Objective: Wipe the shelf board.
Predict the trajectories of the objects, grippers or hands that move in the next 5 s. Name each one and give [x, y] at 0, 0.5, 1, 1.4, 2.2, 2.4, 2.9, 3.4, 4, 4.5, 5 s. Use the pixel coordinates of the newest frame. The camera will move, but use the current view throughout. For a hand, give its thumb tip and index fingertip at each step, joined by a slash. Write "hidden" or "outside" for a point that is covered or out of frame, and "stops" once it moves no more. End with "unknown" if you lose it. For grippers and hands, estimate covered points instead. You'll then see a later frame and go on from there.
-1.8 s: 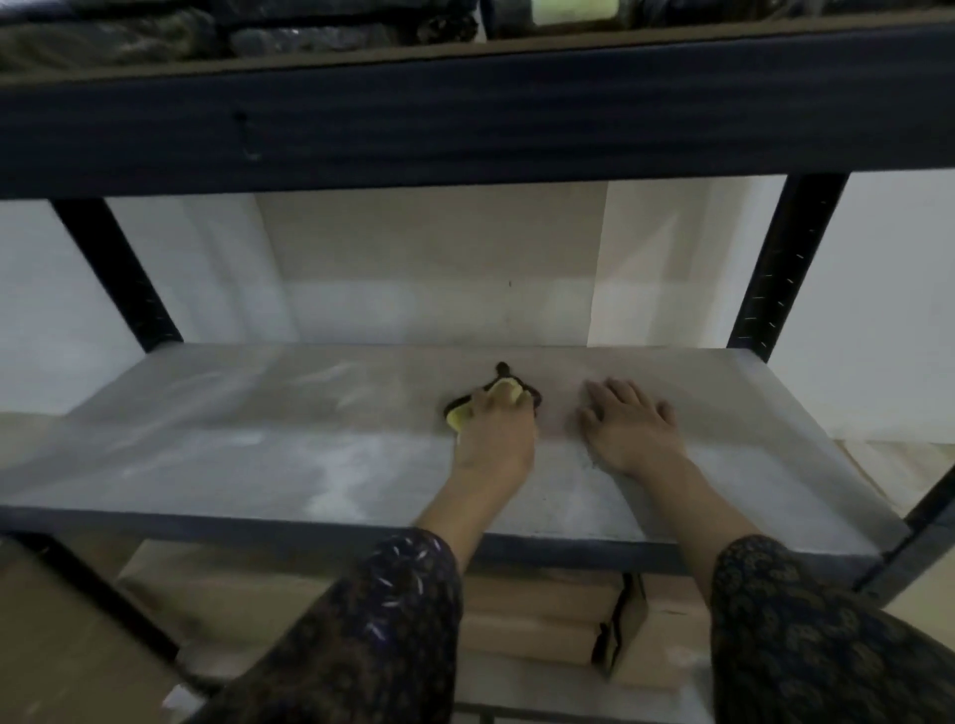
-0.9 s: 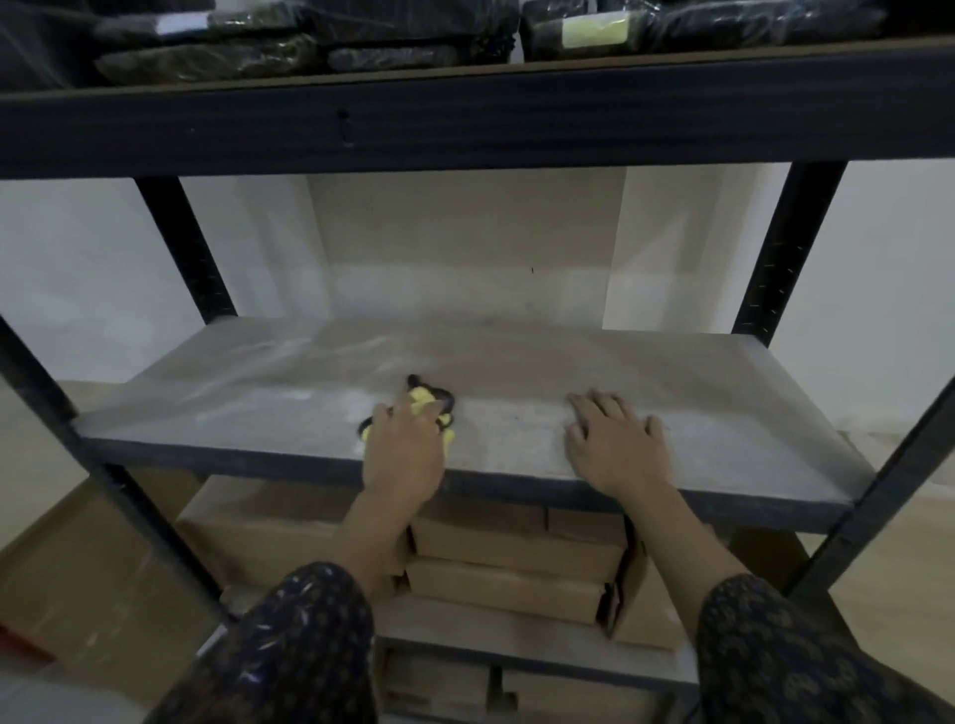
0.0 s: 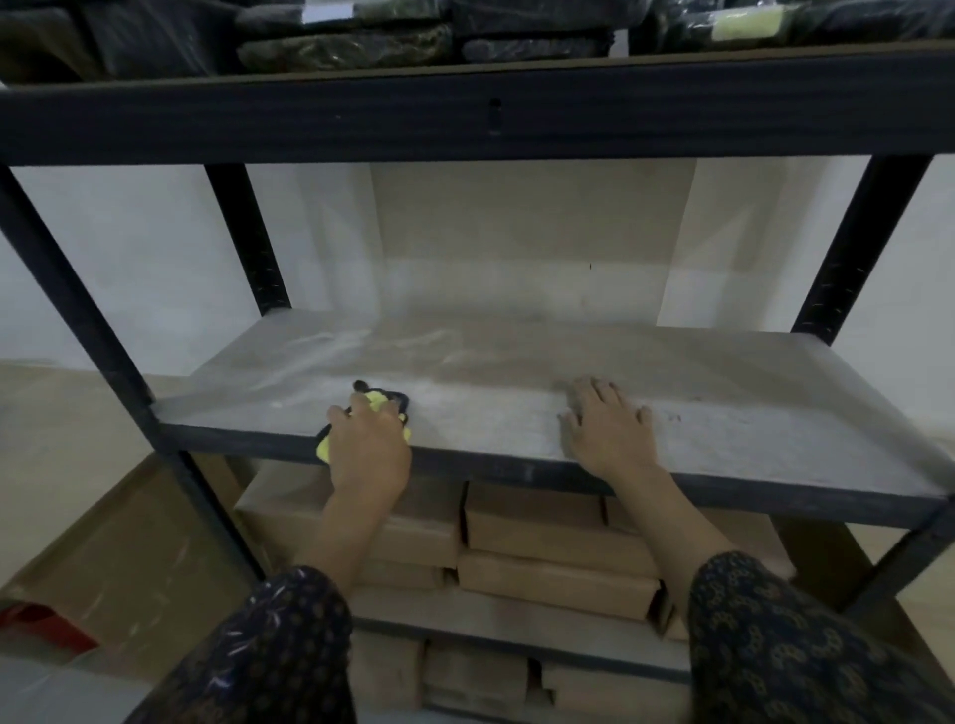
yellow cloth with black trim: [366, 425] [462, 393] [419, 403] [368, 417] [483, 353] [408, 352] [526, 342] [425, 329] [462, 353] [378, 363] [348, 388]
left hand: [392, 425]/[382, 401] [486, 396]/[487, 374] [444, 394]/[439, 370] [400, 409]/[389, 394] [508, 359]/[499, 340] [435, 354]/[417, 339] [553, 336]/[543, 320] [453, 325]/[432, 314] [490, 361]/[475, 340] [405, 361]/[391, 355] [368, 391]/[360, 377]
right hand: [567, 406]/[578, 376] [568, 407]/[576, 382] [568, 408]/[577, 380] [568, 410]/[579, 382] [574, 378]/[583, 351] [578, 374]/[583, 358] [568, 358]/[573, 348] [574, 360]/[583, 346] [527, 379]/[536, 353] [526, 378]/[534, 356] [504, 398]/[511, 371]

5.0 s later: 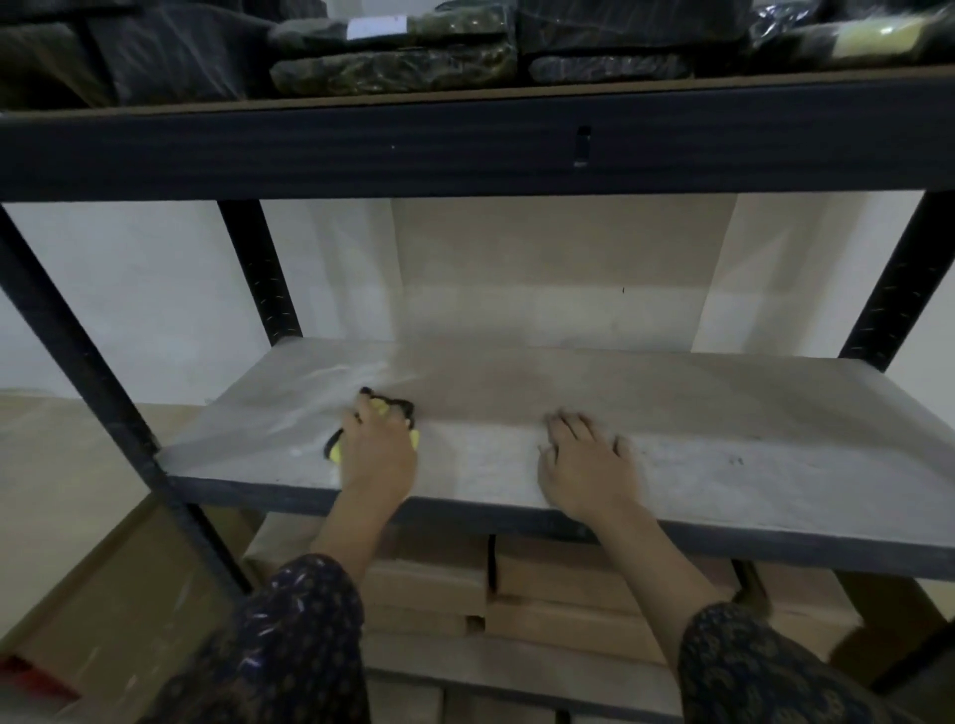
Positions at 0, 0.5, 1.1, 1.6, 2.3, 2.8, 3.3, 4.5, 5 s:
yellow cloth with black trim: [373, 428] [447, 451] [415, 436] [379, 442] [606, 448] [347, 441] [483, 433] [634, 391] [719, 535]
left hand: [395, 431]/[385, 415] [468, 452]/[463, 421] [408, 422]/[415, 403] [385, 436]/[386, 415] [627, 445]/[620, 418] [357, 433]/[353, 419] [538, 430]/[507, 394] [671, 376]/[662, 364] [768, 530]/[786, 511]
right hand: [546, 439]/[549, 407] [550, 444]/[552, 412] [549, 444]/[553, 409] [552, 443]/[555, 409] [701, 406]/[695, 376] [650, 409]/[656, 377] [779, 464]/[781, 435] [833, 450]/[823, 425] [850, 457]/[847, 433]

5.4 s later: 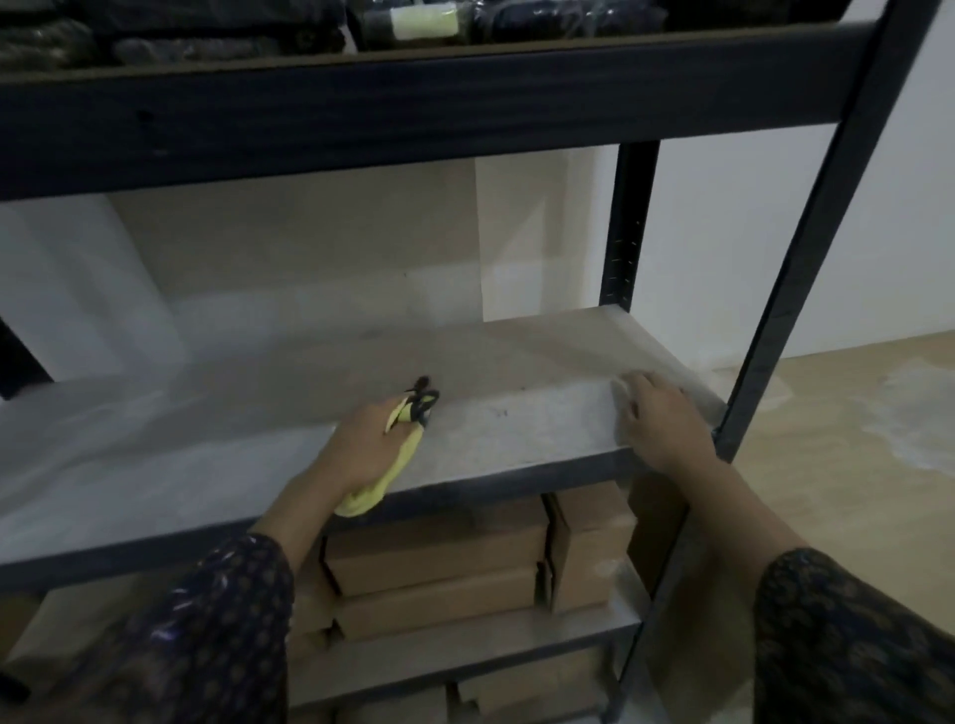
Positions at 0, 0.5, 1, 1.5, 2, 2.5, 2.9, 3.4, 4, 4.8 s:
yellow cloth with black trim: [391, 448] [539, 412] [477, 447] [520, 398] [606, 459] [564, 399] [657, 416] [607, 482] [317, 462] [253, 418]
left hand: [416, 409]/[417, 388] [570, 399]/[565, 389] [495, 408]/[493, 389] [545, 366]/[525, 355] [641, 429]/[639, 421] [594, 370]/[580, 366] [692, 409]/[694, 403] [636, 456]/[657, 440] [319, 416]/[329, 409] [194, 424]/[203, 399]
right hand: [625, 400]/[621, 386] [628, 404]/[621, 389] [631, 405]/[623, 389] [679, 424]/[664, 378] [662, 441]/[658, 416] [736, 404]/[750, 374] [737, 404]/[743, 381] [752, 409]/[779, 373] [370, 391]/[374, 368] [296, 388]/[296, 359]

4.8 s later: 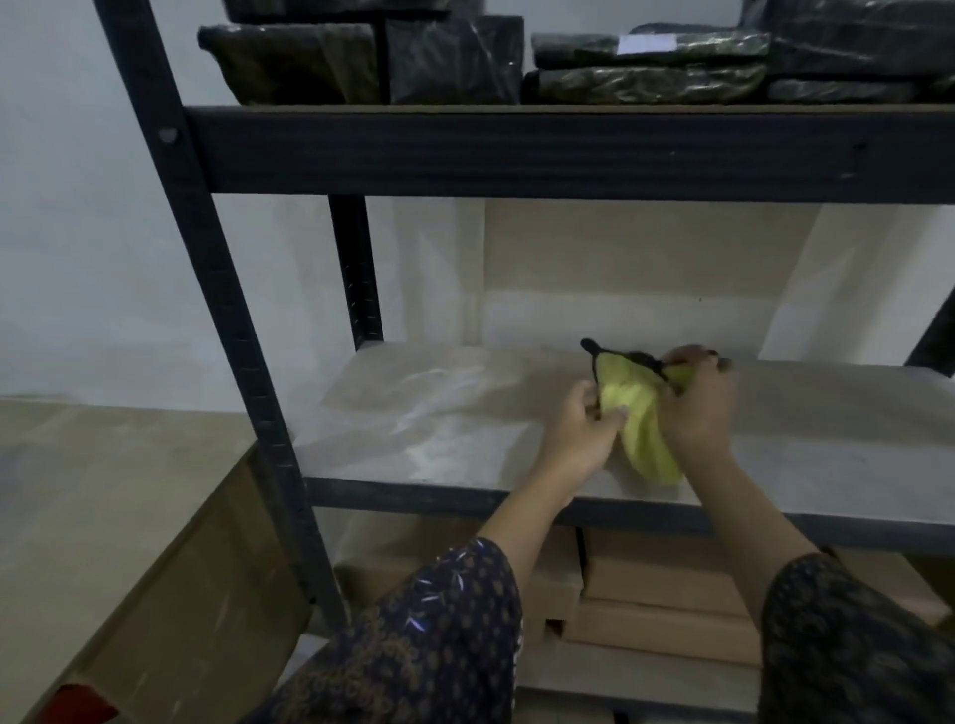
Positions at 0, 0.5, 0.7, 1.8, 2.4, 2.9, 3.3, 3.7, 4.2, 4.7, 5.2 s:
yellow cloth with black trim: [642, 409] [629, 406] [562, 384] [478, 369] [520, 381] [413, 429] [467, 430] [510, 448] [510, 450] [580, 437] [454, 461]
left hand: [625, 404]/[603, 383] [409, 412]/[402, 404] [412, 408]/[401, 400] [413, 409]/[401, 414] [310, 404]/[259, 383] [296, 370]/[260, 360] [291, 370]/[265, 362] [295, 372]/[262, 367] [294, 375]/[266, 364] [289, 371]/[263, 361] [293, 401]/[263, 375]
right hand: [673, 390]/[671, 363] [564, 396]/[586, 386] [504, 382]/[513, 370] [461, 363]/[455, 362] [492, 387]/[520, 368] [407, 416]/[400, 404] [449, 424]/[459, 415] [500, 435]/[512, 429] [504, 450]/[511, 436] [579, 432]/[587, 434] [442, 456]/[451, 432]

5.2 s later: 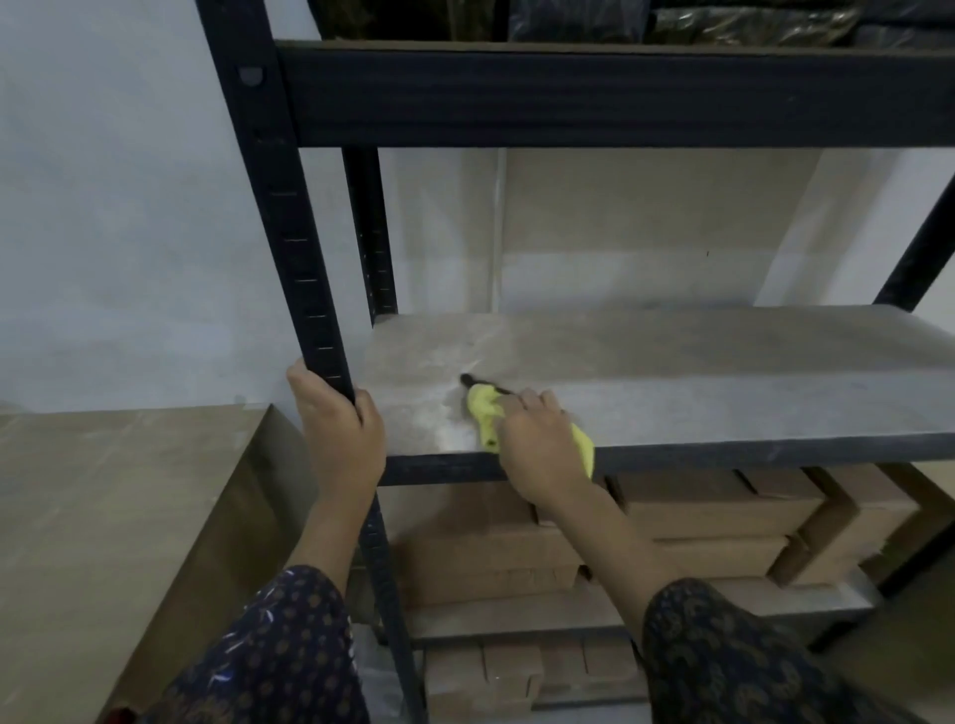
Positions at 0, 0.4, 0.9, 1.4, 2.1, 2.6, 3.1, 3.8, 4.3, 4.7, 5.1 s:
yellow cloth with black trim: [516, 425] [617, 384] [546, 367] [440, 368] [434, 417] [453, 432] [464, 376] [458, 434] [471, 421] [488, 441] [473, 447]
left hand: [356, 379]/[320, 355] [355, 384]/[321, 360] [357, 377]/[321, 358] [355, 379]/[319, 358] [364, 418]/[306, 376] [365, 421]/[324, 390] stops
right hand: [506, 422]/[506, 398] [593, 378]/[616, 369] [539, 348]/[527, 347] [431, 368]/[426, 364] [434, 415]/[422, 399] [453, 438]/[441, 417] [448, 376]/[459, 382] [450, 415]/[422, 424] [475, 408]/[452, 411] [481, 412]/[461, 415] [450, 448]/[448, 422]

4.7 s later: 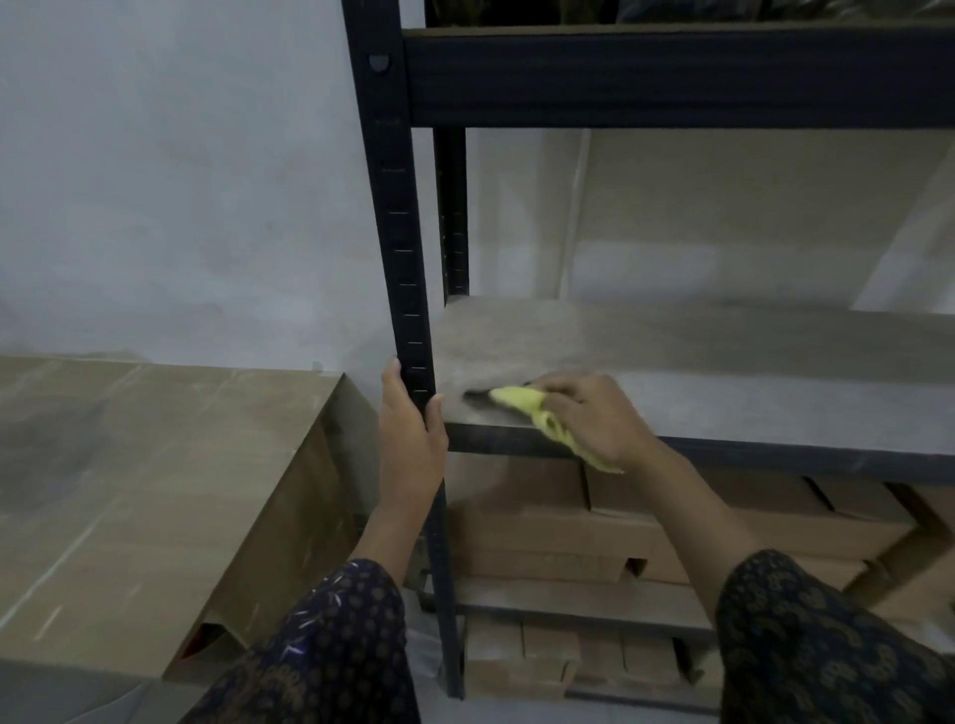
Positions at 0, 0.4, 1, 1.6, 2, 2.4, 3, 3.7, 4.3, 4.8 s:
yellow cloth with black trim: [552, 418] [536, 423] [521, 424] [553, 352] [479, 383] [540, 401] [578, 320] [463, 330] [518, 444] [552, 404]
left hand: [438, 390]/[404, 356] [436, 391]/[406, 356] [434, 391]/[404, 357] [435, 388]/[393, 353] [436, 391]/[398, 355] [438, 388]/[402, 351] [429, 347]/[390, 314] [441, 332]/[395, 312] [441, 347]/[396, 318] [437, 361]/[404, 340]
right hand: [548, 389]/[527, 391] [514, 421]/[514, 397] [515, 417]/[496, 406] [541, 349]/[545, 335] [463, 381]/[437, 378] [531, 384]/[503, 388] [554, 316]/[570, 308] [460, 332]/[432, 325] [517, 433]/[487, 443] [528, 405]/[529, 383]

